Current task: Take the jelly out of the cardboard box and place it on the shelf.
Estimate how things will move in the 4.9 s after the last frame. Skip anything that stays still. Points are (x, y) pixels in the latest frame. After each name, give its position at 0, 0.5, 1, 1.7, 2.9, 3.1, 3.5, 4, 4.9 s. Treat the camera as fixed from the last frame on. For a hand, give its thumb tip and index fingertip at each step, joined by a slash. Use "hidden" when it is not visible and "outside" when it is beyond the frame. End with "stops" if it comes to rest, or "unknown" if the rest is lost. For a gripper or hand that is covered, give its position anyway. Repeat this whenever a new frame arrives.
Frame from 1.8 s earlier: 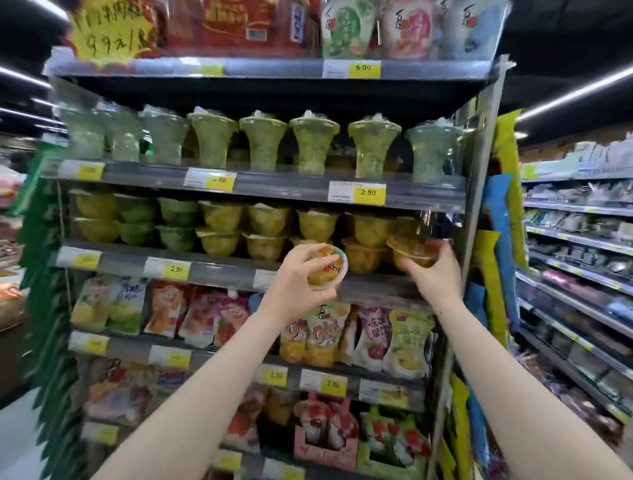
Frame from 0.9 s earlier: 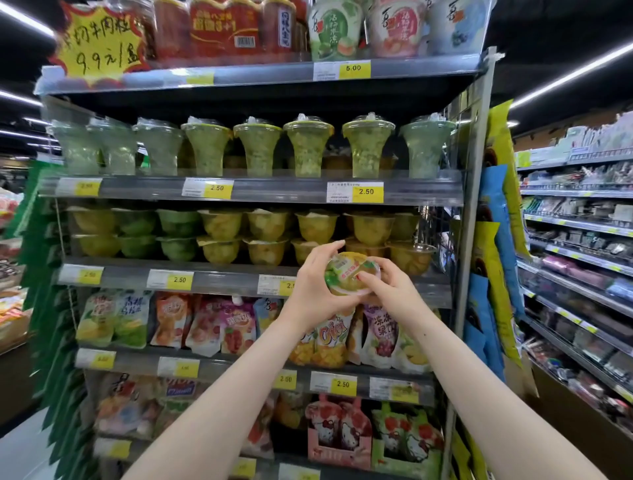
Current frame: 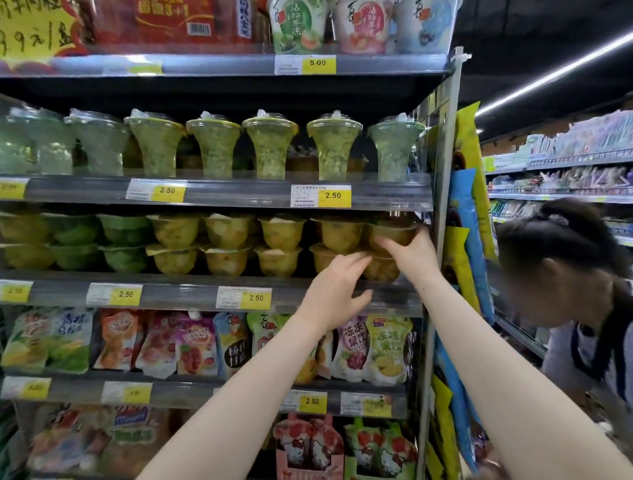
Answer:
left hand: (370, 284)/(369, 249) (360, 280)/(358, 251) (330, 281)/(331, 256) (363, 279)/(365, 247) (369, 287)/(380, 250) (361, 279)/(368, 248) (323, 275)/(323, 250) (314, 279)/(321, 249) (276, 273)/(279, 248)
right hand: (375, 231)/(404, 216) (375, 231)/(402, 220) (373, 238)/(407, 227) (367, 251)/(388, 236) (395, 240)/(391, 213) (381, 236)/(391, 217) (380, 240)/(400, 216) (340, 239)/(336, 215) (313, 243)/(341, 212)

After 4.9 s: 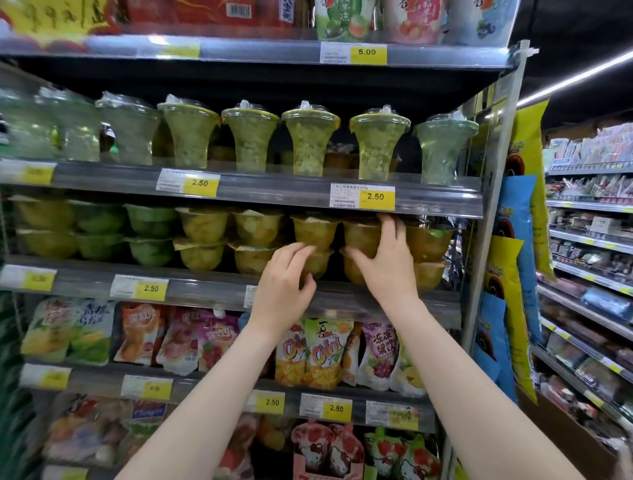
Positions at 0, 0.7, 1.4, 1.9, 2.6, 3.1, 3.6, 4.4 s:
left hand: (306, 274)/(310, 248) (247, 262)/(243, 244) (268, 263)/(233, 244) (265, 262)/(228, 238) (203, 256)/(178, 254) (203, 254)/(176, 258) (162, 262)/(133, 250) (153, 248)/(124, 247)
right hand: (348, 245)/(378, 213) (294, 230)/(330, 231) (279, 253)/(324, 234) (283, 257)/(331, 233) (230, 250)/(271, 230) (224, 252)/(264, 236) (197, 255)/(234, 230) (165, 227)/(206, 219)

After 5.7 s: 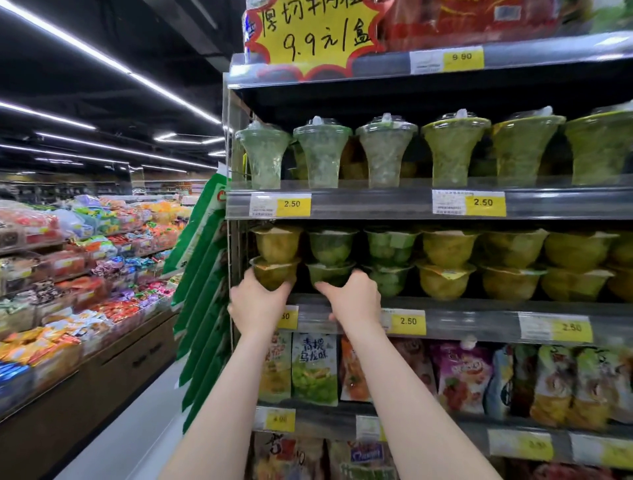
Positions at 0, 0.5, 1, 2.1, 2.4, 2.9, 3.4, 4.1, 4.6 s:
left hand: (290, 275)/(264, 274) (289, 282)/(252, 273) (343, 265)/(306, 242) (284, 166)/(233, 158) (276, 169)/(249, 167) (273, 173)/(250, 176) (268, 168)/(249, 175) (472, 164)/(421, 151) (472, 156)/(431, 169)
right hand: (313, 278)/(339, 285) (334, 284)/(361, 269) (372, 252)/(397, 252) (373, 164)/(400, 178) (380, 164)/(400, 172) (334, 164)/(360, 159) (311, 162)/(324, 175) (526, 164)/(555, 157) (525, 156)/(543, 162)

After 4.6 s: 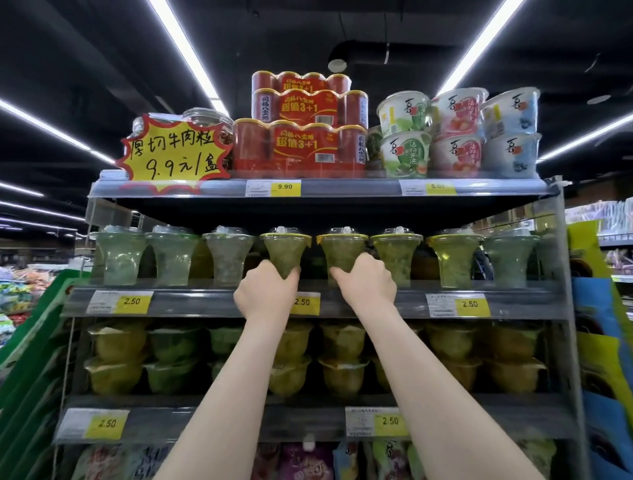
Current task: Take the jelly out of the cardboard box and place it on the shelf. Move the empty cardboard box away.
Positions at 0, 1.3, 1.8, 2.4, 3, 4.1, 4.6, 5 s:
left hand: (296, 262)/(269, 270) (472, 264)/(446, 269) (484, 362)/(450, 324) outside unknown
right hand: (335, 264)/(354, 268) (513, 271)/(538, 260) (519, 354)/(529, 318) outside unknown

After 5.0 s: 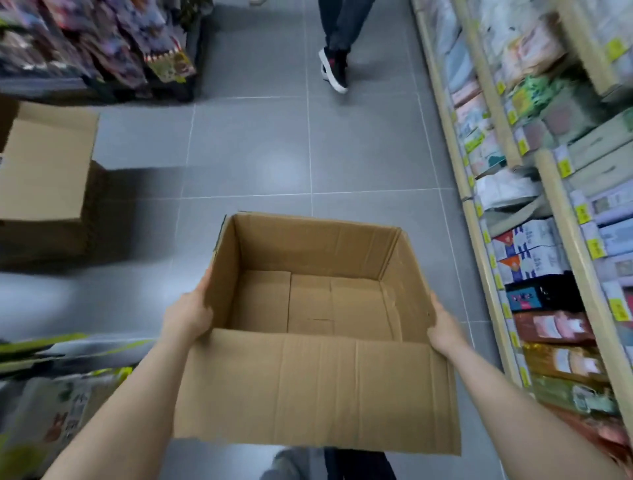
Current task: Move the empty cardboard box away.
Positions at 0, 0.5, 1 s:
empty brown cardboard box: (316, 322) (347, 214) (377, 141)
left hand: (202, 304)/(210, 261) (265, 156)/(285, 131) (330, 75)/(352, 63)
right hand: (434, 327)/(433, 287) (444, 271)/(460, 238) (442, 209)/(464, 195)

